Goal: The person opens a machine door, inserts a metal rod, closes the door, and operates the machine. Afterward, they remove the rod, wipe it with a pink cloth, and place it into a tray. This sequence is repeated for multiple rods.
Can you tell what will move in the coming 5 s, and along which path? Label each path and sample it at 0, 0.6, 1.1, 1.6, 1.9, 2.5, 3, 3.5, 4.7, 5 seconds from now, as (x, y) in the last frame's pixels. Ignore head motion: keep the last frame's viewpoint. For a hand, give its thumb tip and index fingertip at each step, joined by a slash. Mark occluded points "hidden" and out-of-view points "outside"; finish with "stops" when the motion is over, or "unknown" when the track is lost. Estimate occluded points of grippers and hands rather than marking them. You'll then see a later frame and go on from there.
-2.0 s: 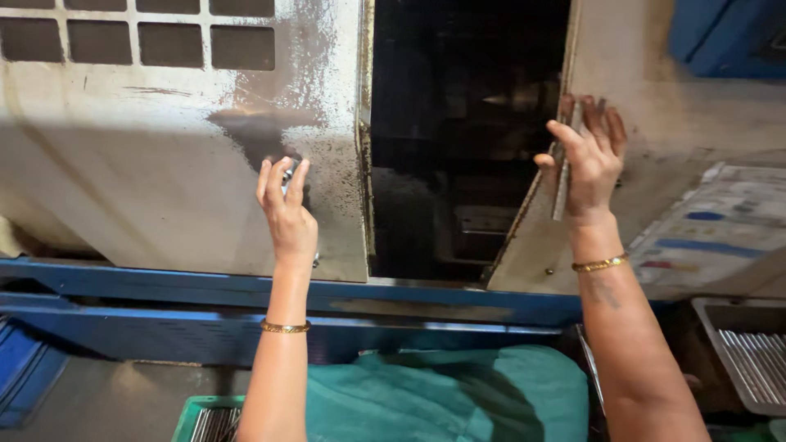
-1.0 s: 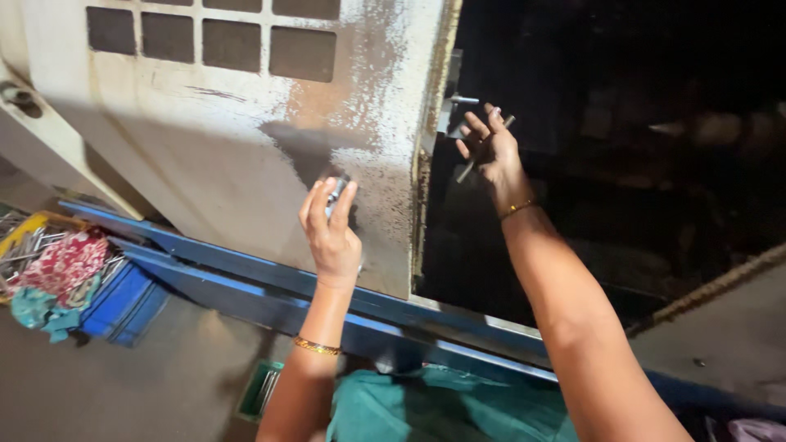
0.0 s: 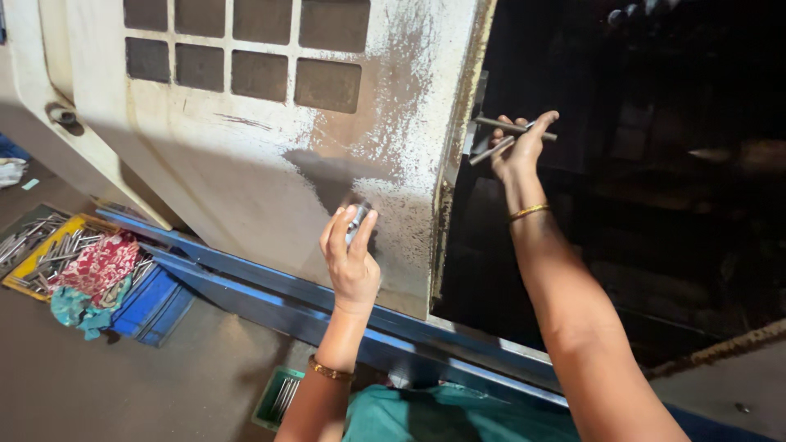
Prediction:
beige sliding machine door: (258, 166) (257, 169) (253, 172) (255, 171) (253, 171) (250, 155) (263, 156) (297, 157) (456, 200) (446, 260)
dull steel rod: (516, 128) (494, 125) (502, 125) (505, 125) (507, 128) (511, 137) (511, 137) (511, 137) hidden hidden
shiny machined steel rod: (494, 150) (495, 138) (493, 143) (494, 145) (495, 146) (497, 185) outside hidden hidden outside
left hand: (359, 236)/(373, 215) (359, 238)/(372, 217) (362, 239)/(375, 219) (362, 241)/(375, 221) (361, 242)/(376, 221) (353, 251)/(368, 223) (351, 247)/(363, 222) (381, 260)/(400, 231) (671, 361)/(728, 348) outside/(627, 412)
right hand: (567, 102)/(518, 113) (483, 115)/(529, 101) (473, 132)/(525, 108) (472, 135)/(529, 104) (473, 133)/(531, 101) (465, 180)/(517, 147) outside outside unknown

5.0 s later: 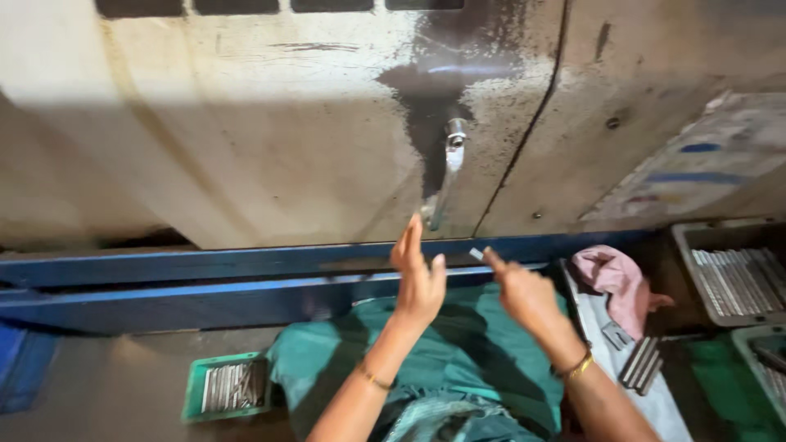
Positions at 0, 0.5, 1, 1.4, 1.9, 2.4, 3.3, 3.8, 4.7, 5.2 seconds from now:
shiny machined steel rod: (484, 258) (462, 277) (473, 336) (469, 337) (465, 337) (463, 337) (609, 346) (604, 344) (537, 334) (529, 338)
small slotted metal gauge: (615, 335) (615, 335) (615, 335) (615, 335) (615, 335) (615, 335) (601, 344) (596, 348) (520, 319) (520, 320)
left hand: (440, 254)/(420, 222) (460, 289)/(453, 261) (488, 339)/(467, 320) (475, 324)/(461, 321) (464, 321)/(457, 323) (462, 322)/(456, 322) (574, 372)/(589, 352) (596, 379)/(588, 361) (512, 294)/(519, 318) (515, 294)/(520, 320)
right hand: (506, 273)/(486, 237) (460, 294)/(454, 283) (448, 326)/(445, 319) (445, 328)/(444, 321) (450, 331)/(441, 318) (447, 334)/(438, 320) (594, 356)/(606, 353) (589, 356)/(607, 357) (545, 346)/(540, 335) (536, 346)/(531, 349)

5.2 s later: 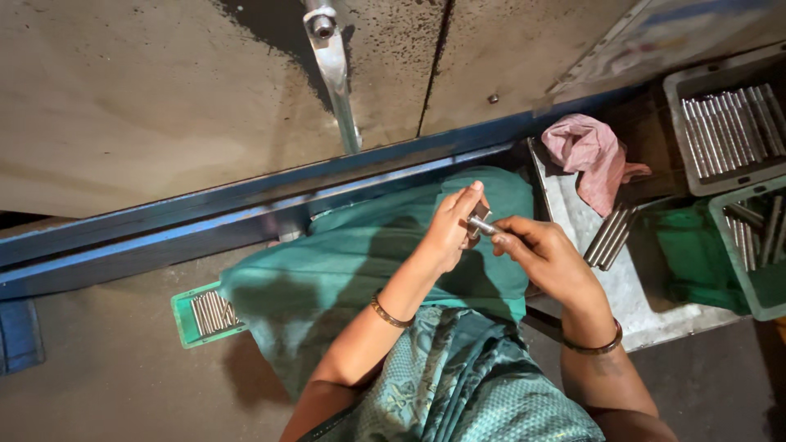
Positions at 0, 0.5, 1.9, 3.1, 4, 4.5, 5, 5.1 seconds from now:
shiny machined steel rod: (490, 230) (488, 233) (483, 221) (481, 219) (481, 219) (531, 232) (649, 221) (633, 223)
small slotted metal gauge: (476, 221) (475, 216) (471, 213) (468, 212) (472, 211) (526, 219) (566, 233) (565, 231)
left hand: (475, 183)/(481, 211) (468, 180)/(474, 207) (463, 177)/(471, 202) (459, 176)/(467, 201) (463, 176)/(469, 202) (525, 182)/(523, 210) (567, 209)/(557, 214) (565, 213)/(558, 216)
right hand: (497, 239)/(493, 240) (498, 243)/(491, 248) (488, 236)/(488, 216) (487, 233)/(486, 212) (490, 233)/(489, 218) (541, 248)/(536, 232) (647, 239)/(652, 218) (634, 239)/(638, 219)

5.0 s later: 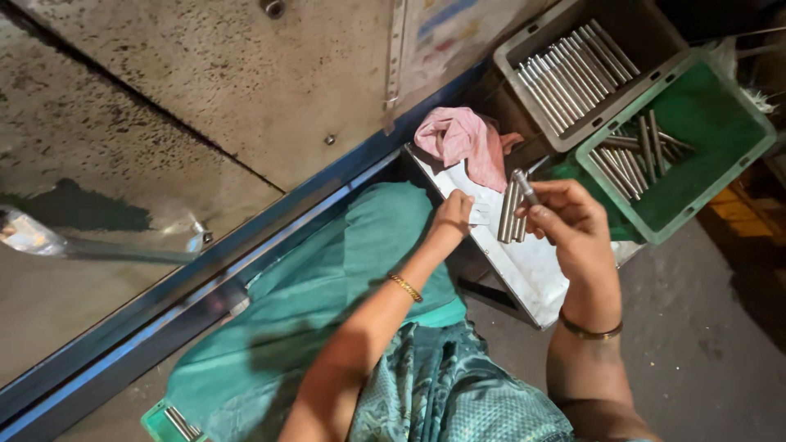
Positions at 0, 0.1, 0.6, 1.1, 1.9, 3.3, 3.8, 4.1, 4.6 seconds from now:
shiny machined steel rod: (528, 193) (517, 198) (540, 129) (586, 52) hidden hidden hidden hidden hidden
small slotted metal gauge: (479, 215) (480, 211) hidden hidden hidden hidden (481, 196) stops
pink cloth: (464, 141) (464, 141) (464, 141) (464, 141) (464, 141) (501, 177) (413, 181) (397, 183) (404, 200)
left hand: (473, 191)/(467, 197) (475, 194)/(471, 198) (479, 208)/(476, 193) (549, 154)/(558, 107) (544, 153)/(545, 98) (459, 188)/(460, 153) (428, 180)/(425, 155) (407, 176)/(402, 157) (414, 203)/(433, 157)
right hand: (531, 210)/(530, 189) (523, 212)/(520, 192) (554, 148)/(549, 127) (576, 71)/(583, 46) (567, 84)/(555, 77) (536, 138)/(486, 128) (426, 184)/(427, 147) (426, 216)/(425, 168) (457, 293)/(489, 162)

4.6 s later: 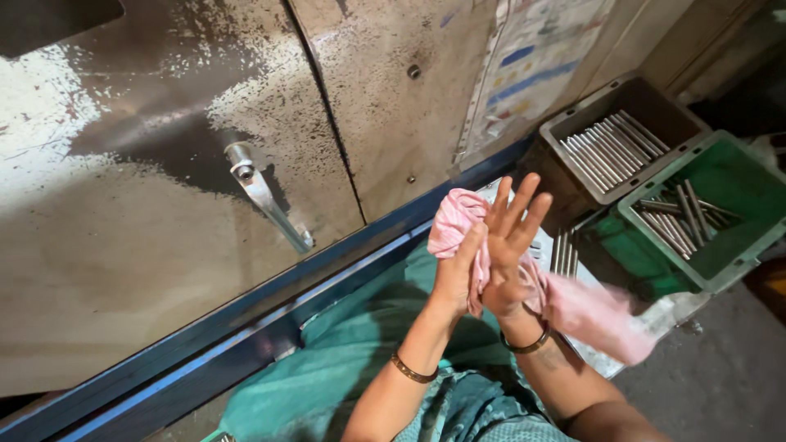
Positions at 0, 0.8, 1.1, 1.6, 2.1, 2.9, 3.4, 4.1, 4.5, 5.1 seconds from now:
pink cloth: (467, 236) (454, 227) (489, 244) (529, 241) (539, 245) (492, 243) (482, 263) (412, 243) (463, 262) (479, 268)
dull steel rod: hidden hidden hidden hidden hidden (494, 185) (438, 212) (512, 228) (434, 212) (537, 222)
left hand: (477, 235)/(492, 204) (468, 228)/(467, 219) (503, 247)/(500, 236) (549, 261)/(549, 234) (523, 258)/(538, 235) (424, 228)/(476, 198) (478, 240)/(444, 221) (401, 226)/(379, 201) (465, 245)/(449, 224) (478, 270)/(474, 239)
right hand: (520, 298)/(544, 196) (499, 284)/(483, 263) (671, 174)/(667, 165) (638, 213)/(644, 207) (647, 221)/(647, 219) (523, 247)/(523, 238) (476, 287)/(488, 241) (529, 263)/(523, 252) (470, 272)/(463, 252) (556, 220)/(547, 212)

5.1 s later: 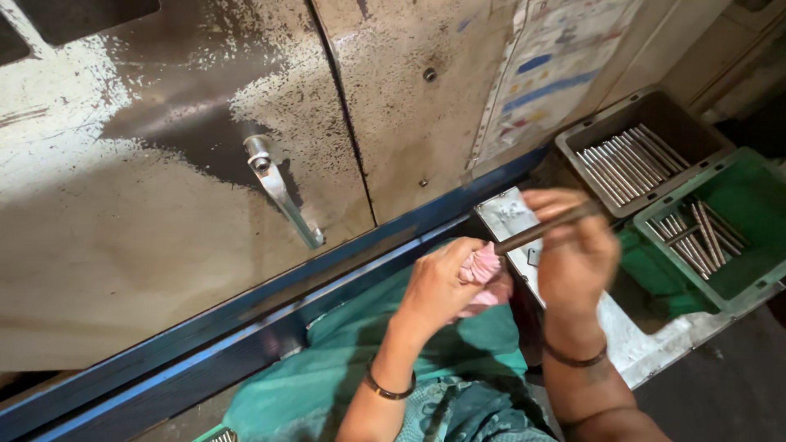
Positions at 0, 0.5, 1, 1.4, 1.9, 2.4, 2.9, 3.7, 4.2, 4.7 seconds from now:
pink cloth: (484, 275) (507, 292) (537, 301) (547, 298) (547, 296) (532, 266) (447, 293) (425, 282) (462, 278) (462, 310)
dull steel rod: (543, 228) (588, 246) (601, 312) (592, 292) stops
dull steel rod: hidden hidden hidden hidden hidden (666, 239) (414, 246) (412, 228) (418, 245) (502, 268)
left hand: (484, 277)/(481, 246) (508, 291)/(501, 256) (539, 305)/(539, 269) (548, 306)/(552, 270) (549, 305)/(550, 266) (534, 272)/(515, 226) (441, 269)/(386, 221) (406, 280)/(375, 224) (434, 280)/(382, 221) (477, 320)/(442, 229)
right hand: (563, 228)/(554, 220) (599, 225)/(614, 187) (604, 281)/(596, 261) (642, 251)/(638, 236) (658, 247)/(675, 253) (693, 238)/(663, 252) (451, 307)/(438, 271) (463, 288)/(447, 285) (477, 264)/(475, 219) (521, 273)/(470, 260)

